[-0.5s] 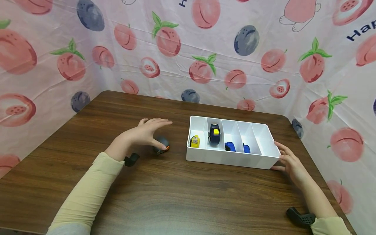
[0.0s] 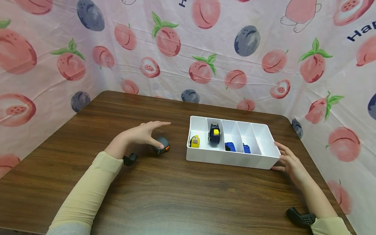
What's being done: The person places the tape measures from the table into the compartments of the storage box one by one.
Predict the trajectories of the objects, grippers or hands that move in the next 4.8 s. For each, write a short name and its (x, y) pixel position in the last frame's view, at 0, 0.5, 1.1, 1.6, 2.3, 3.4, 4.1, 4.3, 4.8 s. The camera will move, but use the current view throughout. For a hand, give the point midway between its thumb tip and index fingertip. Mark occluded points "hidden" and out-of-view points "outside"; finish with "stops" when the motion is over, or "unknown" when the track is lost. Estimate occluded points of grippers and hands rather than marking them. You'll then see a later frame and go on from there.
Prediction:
gray tape measure with orange button: (162, 145) (162, 145) (162, 145) (162, 145) (159, 147) (154, 153) (154, 146) stops
left hand: (161, 135) (159, 137) (157, 138) (156, 141) (156, 142) (154, 146) (156, 139) stops

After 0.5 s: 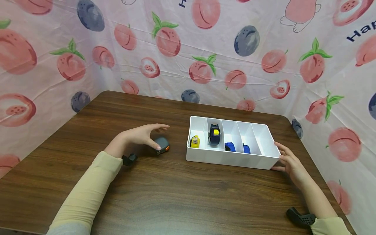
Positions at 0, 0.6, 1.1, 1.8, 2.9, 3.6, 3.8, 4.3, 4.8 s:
gray tape measure with orange button: (162, 145) (162, 145) (162, 145) (159, 146) (156, 151) (156, 144) (156, 142) stops
left hand: (159, 137) (157, 138) (156, 141) (156, 142) (154, 146) (156, 139) (156, 138) (157, 137) (159, 136)

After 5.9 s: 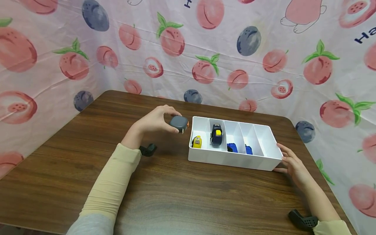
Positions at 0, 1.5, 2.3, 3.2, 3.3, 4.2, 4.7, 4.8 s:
gray tape measure with orange button: (179, 123) (214, 120) (238, 127) (251, 130) (253, 131) (263, 135) (265, 139) (266, 139)
left hand: (174, 126) (209, 123) (232, 129) (246, 132) (247, 132) (257, 137) (259, 140) (260, 140)

